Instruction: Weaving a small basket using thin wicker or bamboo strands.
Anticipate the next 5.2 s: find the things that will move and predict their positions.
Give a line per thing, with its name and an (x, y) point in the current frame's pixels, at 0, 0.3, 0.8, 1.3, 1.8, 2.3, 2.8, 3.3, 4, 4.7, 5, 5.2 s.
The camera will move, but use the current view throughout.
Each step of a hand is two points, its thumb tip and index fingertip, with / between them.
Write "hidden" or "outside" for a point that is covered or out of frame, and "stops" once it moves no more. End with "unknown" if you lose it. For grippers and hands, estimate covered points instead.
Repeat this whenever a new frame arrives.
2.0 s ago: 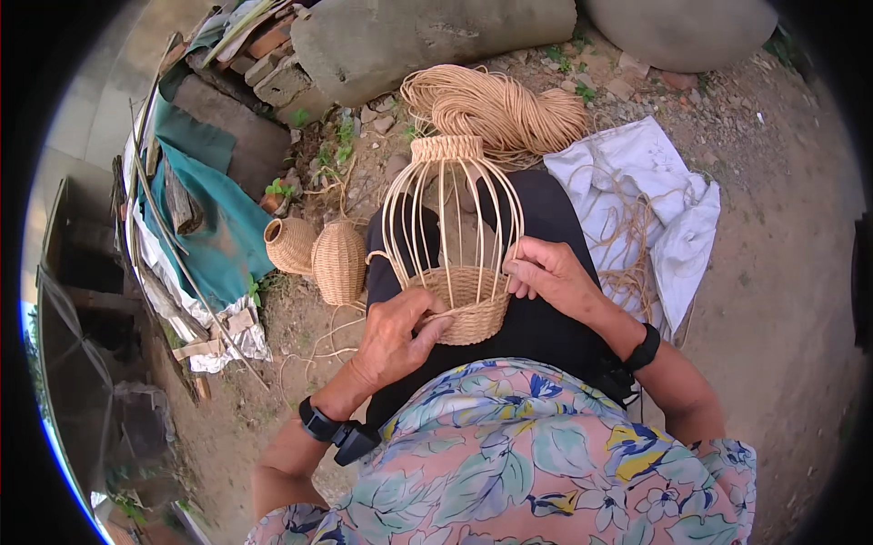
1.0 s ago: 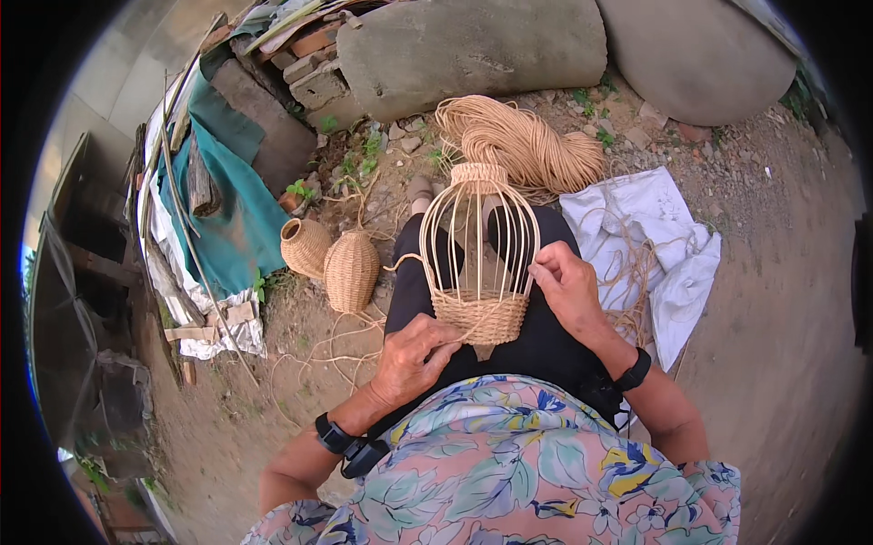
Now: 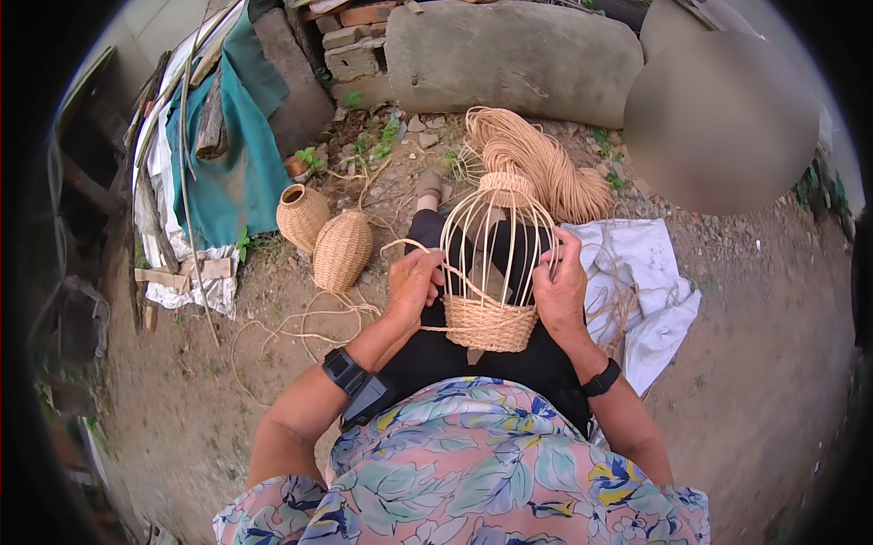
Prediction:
partly woven wicker basket with open ribs: (496, 266) (496, 266) (494, 266) (497, 268) (535, 293) (516, 283) (524, 278) (527, 289) (528, 287) (528, 283) (517, 265) (511, 257)
long tan weaving strand: (434, 255) (396, 266) (404, 264) (416, 264) (400, 347) (409, 298) (430, 298) (426, 287) (438, 283) (441, 274) (440, 264) (410, 242)
left hand: (440, 253)/(443, 264) (421, 277)/(430, 287) (431, 282)/(439, 293) (432, 279)/(442, 292) (473, 375)/(469, 373) (437, 315)/(442, 329) (453, 343)/(446, 325) (462, 371)/(449, 354) (466, 368)/(451, 363) (458, 353)/(442, 353) (443, 272)/(436, 272) (465, 286)/(458, 265)
right hand: (546, 266)/(558, 231) (546, 265)/(555, 231) (507, 326)/(512, 292) (521, 321)/(513, 300) (568, 308)/(566, 290) (558, 317)/(566, 310) (558, 312)/(570, 306) (567, 321)/(570, 314) (568, 320)/(574, 308) (565, 313)/(573, 307) (548, 289)/(559, 289) (520, 263)/(535, 268)

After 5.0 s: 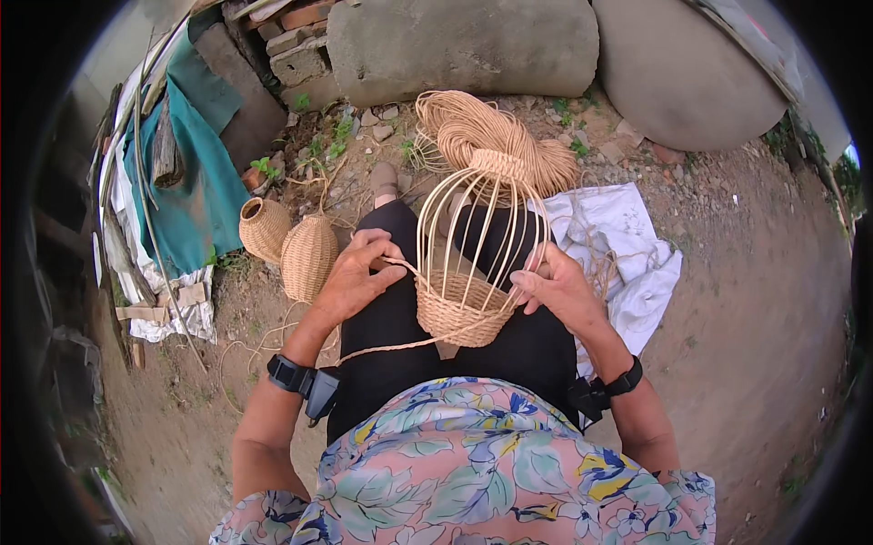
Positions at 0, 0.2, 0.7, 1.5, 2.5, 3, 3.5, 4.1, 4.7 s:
partly woven wicker basket with open ribs: (479, 252) (471, 244) (453, 256) (456, 255) (455, 255) (455, 251) (460, 250) stops
long tan weaving strand: (398, 262) (361, 245) (392, 253) (392, 247) (396, 249) (381, 203) (377, 234) (312, 290) (400, 260)
left hand: (402, 269)/(395, 269) (425, 282)/(415, 260) (431, 303)/(421, 304) (410, 296)/(406, 298) (415, 276)/(420, 253) (413, 227)/(421, 225) (452, 252)/(455, 243) (207, 337)/(205, 334) (376, 272)/(366, 274)
right hand: (514, 273)/(527, 271) (482, 248)/(499, 252) (501, 282)/(497, 256) (486, 295)/(478, 278) (475, 314)/(465, 289) (447, 315)/(439, 289) (467, 306)/(463, 289) (476, 300)/(467, 286) (521, 259)/(519, 249)

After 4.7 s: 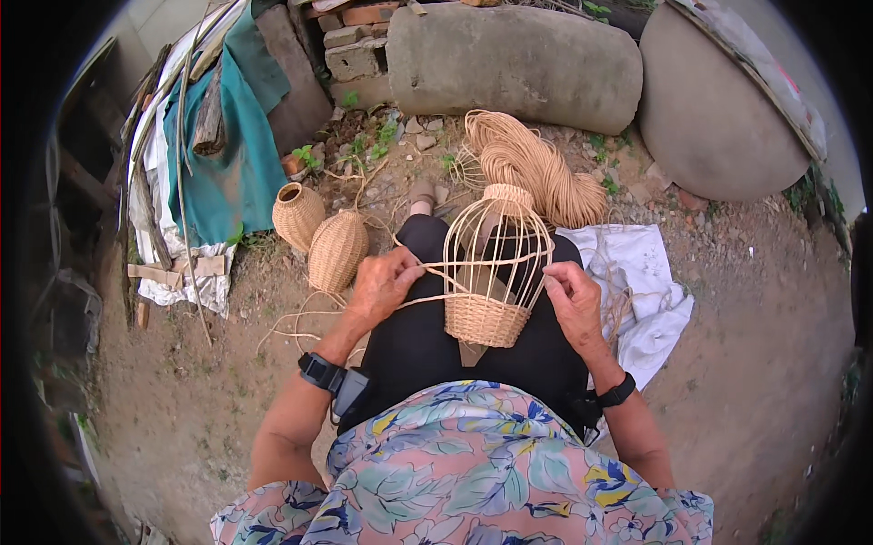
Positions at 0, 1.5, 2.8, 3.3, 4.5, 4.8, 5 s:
long tan weaving strand: (434, 267) (414, 277) (464, 265) (421, 274) (431, 289) (465, 292) (449, 278)
left hand: (410, 275)/(399, 276) (424, 285)/(436, 292) (457, 274)/(454, 255) (408, 271)/(403, 268) (417, 295)/(408, 280) (447, 295)/(450, 286) (427, 277)/(424, 275)
right hand: (548, 281)/(549, 271) (543, 240)/(548, 209) (548, 241)/(551, 207) (551, 248)/(554, 213) (548, 248)/(545, 217) stops

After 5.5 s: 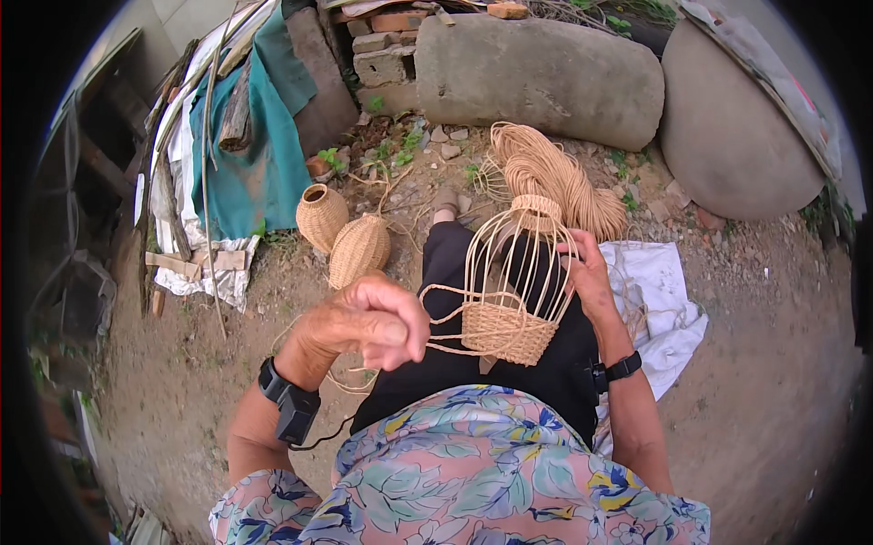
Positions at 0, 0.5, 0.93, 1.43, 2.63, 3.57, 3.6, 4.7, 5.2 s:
long tan weaving strand: (439, 287) (504, 303) (466, 265) (508, 292) (400, 231) (453, 282) (459, 285) (406, 243) (245, 231)
left hand: (417, 338)/(434, 353) (482, 302)/(487, 300) (425, 251)/(423, 250) (485, 290)/(487, 283) (304, 189)/(300, 189) (412, 250)/(412, 244) (426, 265)/(425, 259) (472, 308)/(473, 299) (230, 288)/(224, 283)

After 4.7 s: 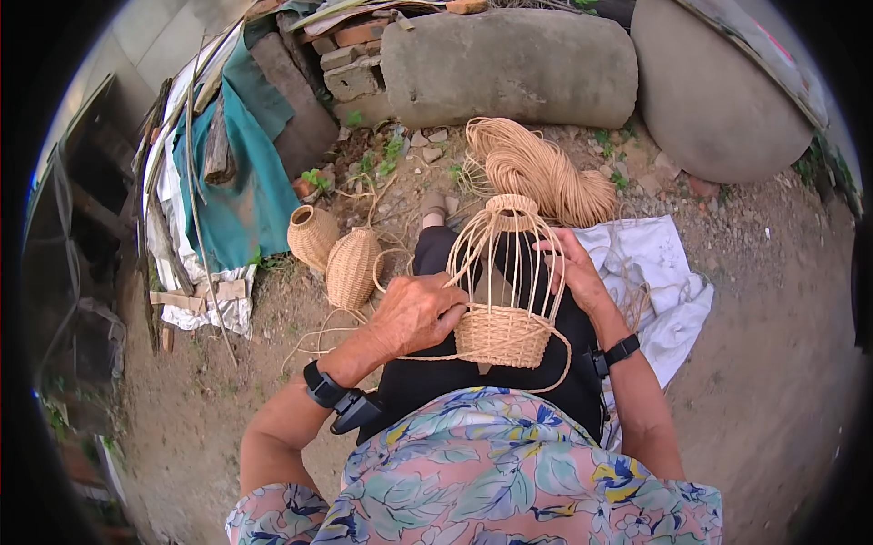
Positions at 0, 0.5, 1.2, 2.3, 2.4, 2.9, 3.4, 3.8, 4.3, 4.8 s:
partly woven wicker basket with open ribs: (506, 283) (506, 282) (510, 286) (519, 259) (521, 260) (520, 263) (520, 271) (515, 271) (509, 269) (505, 271)
long tan weaving strand: (386, 255) (239, 260) (336, 312) (453, 297) (478, 310) (511, 272) (480, 267) (493, 269) (392, 287) (422, 299)
left hand: (460, 310)/(460, 302) (232, 317)/(226, 313) (321, 314)/(319, 310) (492, 274)/(497, 269) (498, 270)/(500, 261) (489, 271)/(506, 250) (454, 275)/(452, 273) (478, 273)/(479, 255) (292, 282)/(295, 272) (410, 301)/(408, 285)
right hand: (546, 258)/(543, 233) (551, 262)/(545, 235) (523, 244)/(531, 206) (560, 234)/(568, 207) (561, 235)/(570, 208) (561, 239)/(569, 211) (566, 240)/(566, 215) (557, 233)/(558, 213) (540, 226)/(536, 210) (550, 232)/(550, 217)

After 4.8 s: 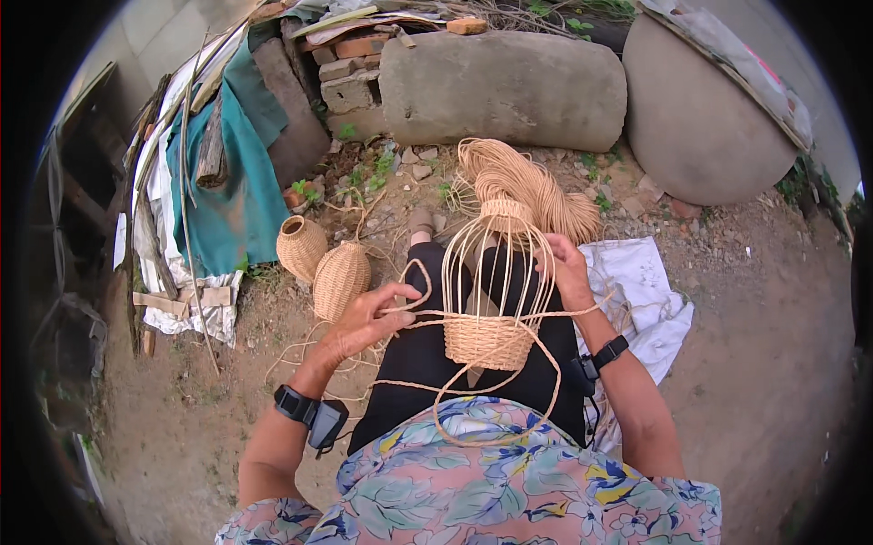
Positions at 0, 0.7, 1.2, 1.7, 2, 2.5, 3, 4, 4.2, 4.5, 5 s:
long tan weaving strand: (416, 312) (374, 307) (412, 289) (398, 276) (347, 276) (254, 415) (494, 314) (508, 304) (512, 305) (494, 301) (475, 288)
left hand: (405, 313)/(403, 298) (288, 315)/(284, 316) (416, 322)/(410, 310) (369, 291)/(369, 300) (282, 298)/(281, 296) (221, 310)/(223, 304) (475, 287)/(476, 270) (476, 294)/(481, 286) (483, 301)/(487, 289) (463, 303)/(470, 286) (452, 283)/(455, 278)
right hand: (540, 250)/(540, 237) (523, 258)/(529, 220) (512, 254)/(523, 224) (523, 258)/(532, 231) (529, 261)/(535, 233) (531, 260)/(534, 233) (540, 268)/(540, 240) (520, 265)/(541, 231) (510, 264)/(528, 223) (517, 266)/(528, 227) (525, 265)/(530, 233)

